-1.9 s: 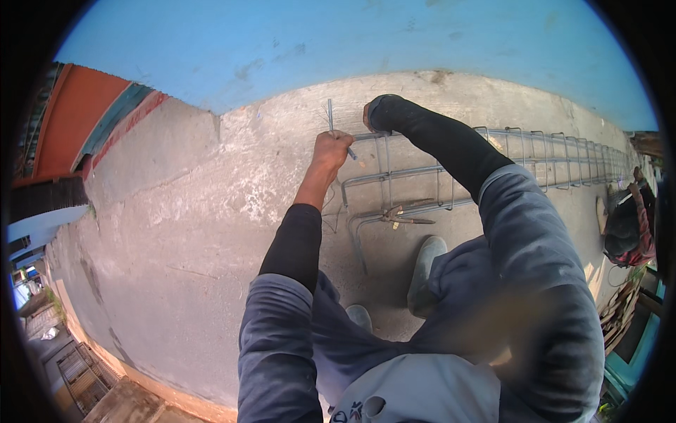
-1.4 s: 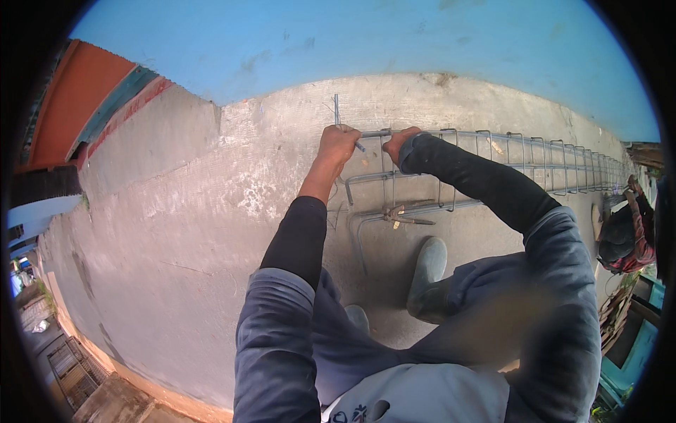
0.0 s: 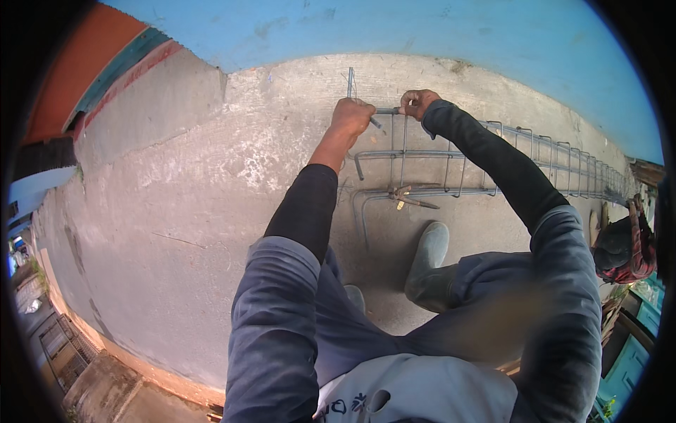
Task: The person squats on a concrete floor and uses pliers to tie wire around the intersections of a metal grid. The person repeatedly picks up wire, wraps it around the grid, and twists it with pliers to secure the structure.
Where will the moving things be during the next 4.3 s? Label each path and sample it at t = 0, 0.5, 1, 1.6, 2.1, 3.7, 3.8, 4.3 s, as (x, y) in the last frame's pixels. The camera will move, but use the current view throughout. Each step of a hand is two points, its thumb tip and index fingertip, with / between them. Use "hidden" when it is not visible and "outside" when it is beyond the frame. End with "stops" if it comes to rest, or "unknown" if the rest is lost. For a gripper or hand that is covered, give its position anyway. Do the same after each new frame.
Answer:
thin tie wire: (346, 164) (342, 164) (347, 162) (339, 168) (344, 159) (349, 129) (347, 132) (335, 67)
long steel rebar with bent end: (406, 111) (413, 112) (426, 114) (418, 112) (413, 115) (443, 114) (445, 114) (431, 115)
left hand: (376, 107)/(369, 116) (372, 112)/(369, 117) (380, 113)/(376, 117) (369, 116)/(367, 113) (365, 95)/(366, 98) (356, 72)/(362, 87) (357, 74)/(360, 89) (351, 80)/(342, 90)
right hand: (402, 111)/(407, 109) (429, 118)/(428, 106) (463, 91)/(470, 84) (401, 110)/(410, 110) (403, 126)/(401, 111) (356, 66)/(357, 57) (352, 61)/(355, 52) (395, 6)/(375, 14)

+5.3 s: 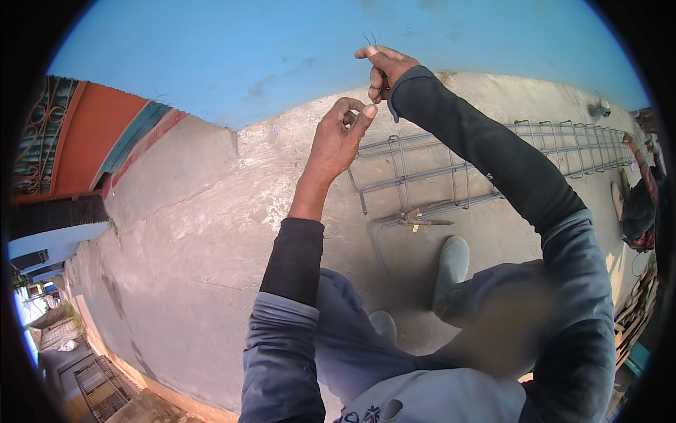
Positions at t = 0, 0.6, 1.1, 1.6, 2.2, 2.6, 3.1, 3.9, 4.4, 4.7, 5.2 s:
thin tie wire: (375, 104) (413, 134) (443, 182) (449, 176) (447, 173) (454, 161) (454, 158) (448, 175) (439, 187) (424, 176) (402, 164)
left hand: (373, 106)/(363, 118) (368, 98)/(381, 110) (347, 135)/(337, 135) (351, 114)/(348, 116) (348, 110)/(346, 115) (340, 107)/(345, 121) (393, 138)/(386, 143) stops
right hand: (370, 50)/(356, 60) (426, 69)/(416, 79) (421, 156)/(426, 160) (424, 155)/(427, 146) (424, 144)/(420, 135) (425, 134)/(427, 133) (426, 133)/(428, 133) (416, 138)/(418, 134) (439, 183)/(431, 179) (418, 166)/(413, 156) (397, 147)/(396, 152)

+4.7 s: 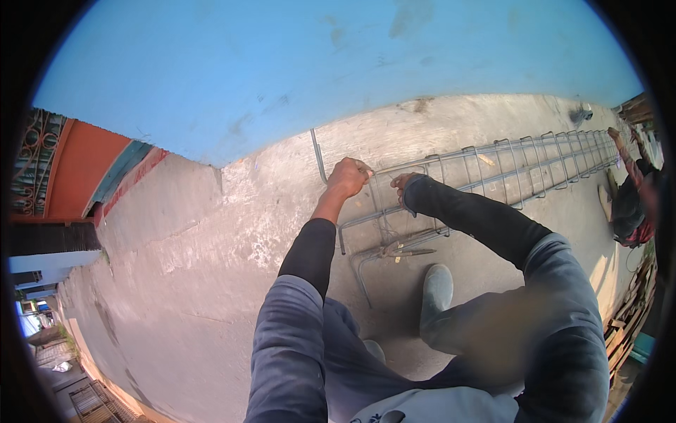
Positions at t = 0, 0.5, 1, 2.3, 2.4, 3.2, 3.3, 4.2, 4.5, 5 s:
thin tie wire: (404, 206) (381, 196) (378, 183) (374, 183) (373, 183) (384, 182) (374, 185) (373, 182) stops
long steel rebar with bent end: (396, 168) (393, 169) (392, 168) (384, 175) stops
left hand: (370, 174)/(369, 173) (366, 176)/(364, 172) (367, 176)/(365, 172) (369, 159)/(363, 163) (367, 161)/(363, 162) (370, 189)/(371, 182) (362, 188)/(363, 178) (361, 181)/(356, 171) (361, 170)/(353, 160) (364, 175)/(366, 171)
right hand: (397, 197)/(392, 187) (374, 181)/(374, 186) (379, 180)/(375, 186) (366, 187)/(371, 187) (366, 184)/(370, 189) (369, 175)/(375, 187) (361, 181)/(369, 190) (366, 178)/(375, 189) stops

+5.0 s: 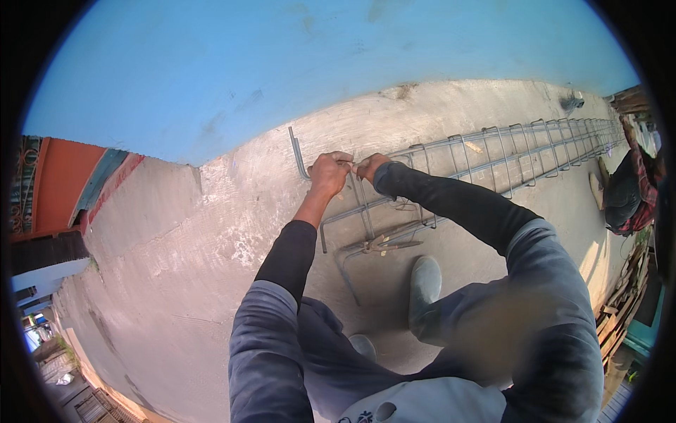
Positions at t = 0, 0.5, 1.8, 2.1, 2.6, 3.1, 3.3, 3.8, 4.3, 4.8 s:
metal pliers: (390, 243) (390, 243) (390, 243) (390, 243) (393, 240) (394, 238) (394, 239) (391, 244) (398, 206) (401, 192)
thin tie wire: (357, 169) (365, 165) (376, 155) (371, 136) stops
left hand: (347, 165)/(350, 161) (354, 163)/(355, 162) (359, 160)/(346, 150) (327, 166)/(314, 169) (326, 234)/(322, 224) (328, 231)/(325, 221) stops
right hand: (351, 168)/(361, 179) (379, 169)/(377, 167) (355, 145)/(355, 151) (410, 181)/(406, 183) (410, 248)/(407, 227) (410, 242)/(403, 231) (406, 243)/(399, 227) (397, 246)/(389, 229) (421, 223)/(409, 203) (411, 208)/(393, 184)

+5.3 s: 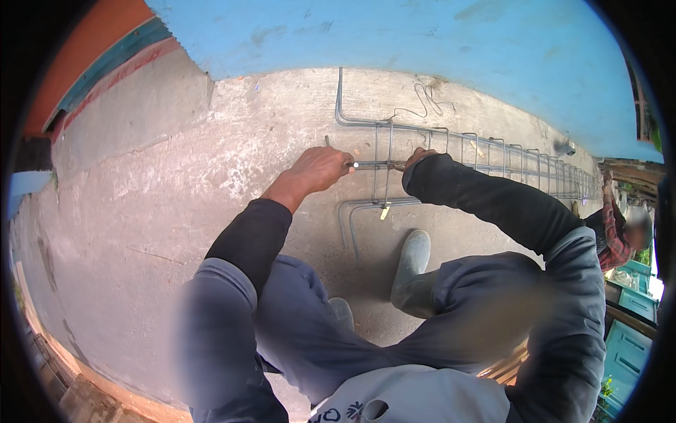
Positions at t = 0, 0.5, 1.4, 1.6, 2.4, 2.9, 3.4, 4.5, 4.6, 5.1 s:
metal pliers: (407, 165) (407, 169) (415, 184) (415, 185) (433, 111) (419, 103) stops
thin tie wire: (426, 100) (426, 100) (426, 100) (426, 100) (426, 100) (426, 100) (426, 100) (409, 85) (410, 85) (393, 96)
left hand: (352, 169)/(345, 167) (349, 172)/(344, 168) (349, 172)/(345, 167) (350, 173)/(346, 166) (331, 147)/(329, 136) (411, 174)/(400, 171) (384, 134)/(372, 125) (395, 112)/(391, 111) (395, 112)/(391, 111) (364, 111)/(333, 95)
right hand: (428, 187)/(421, 172) (422, 185)/(424, 181) (405, 184)/(409, 193) (408, 188)/(409, 195) (440, 121)/(422, 103) (425, 106)/(399, 100) (422, 106)/(397, 103) (422, 103)/(401, 96) (423, 103)/(401, 95) (424, 107)/(420, 101)

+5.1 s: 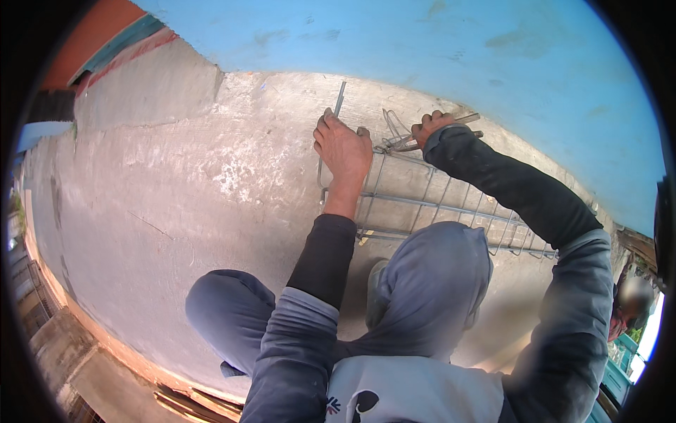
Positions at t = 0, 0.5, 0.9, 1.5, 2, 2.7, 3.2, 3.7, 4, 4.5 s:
metal pliers: (425, 135) (425, 137) (414, 145) (417, 156) (418, 151) (426, 141) (418, 141) (414, 141) (416, 148) (418, 148)
thin tie wire: (393, 126) (395, 125) (399, 111) (425, 119) (427, 115) (430, 111) (409, 153) (431, 171) (432, 178) (433, 177)
long steel rebar with bent end: (401, 157) (403, 157) (403, 157) (404, 159) (417, 164) (417, 164) (403, 160) stops
left hand: (360, 136)/(330, 112) (364, 139)/(327, 124) (339, 108)/(336, 113) (343, 111)/(340, 112) (411, 157)/(398, 131) (412, 155)/(410, 136) (336, 117)/(339, 122) (338, 116)/(345, 123) (334, 116)/(345, 126) (338, 117)/(336, 122)
right hand: (431, 141)/(429, 133) (429, 142)/(428, 136) (433, 155)/(435, 150) (433, 163)/(434, 158) (435, 163)/(444, 158) (451, 143)/(434, 121) (446, 141)/(440, 132) (440, 142)/(426, 130) (446, 156)/(444, 146) (444, 152)/(446, 144)

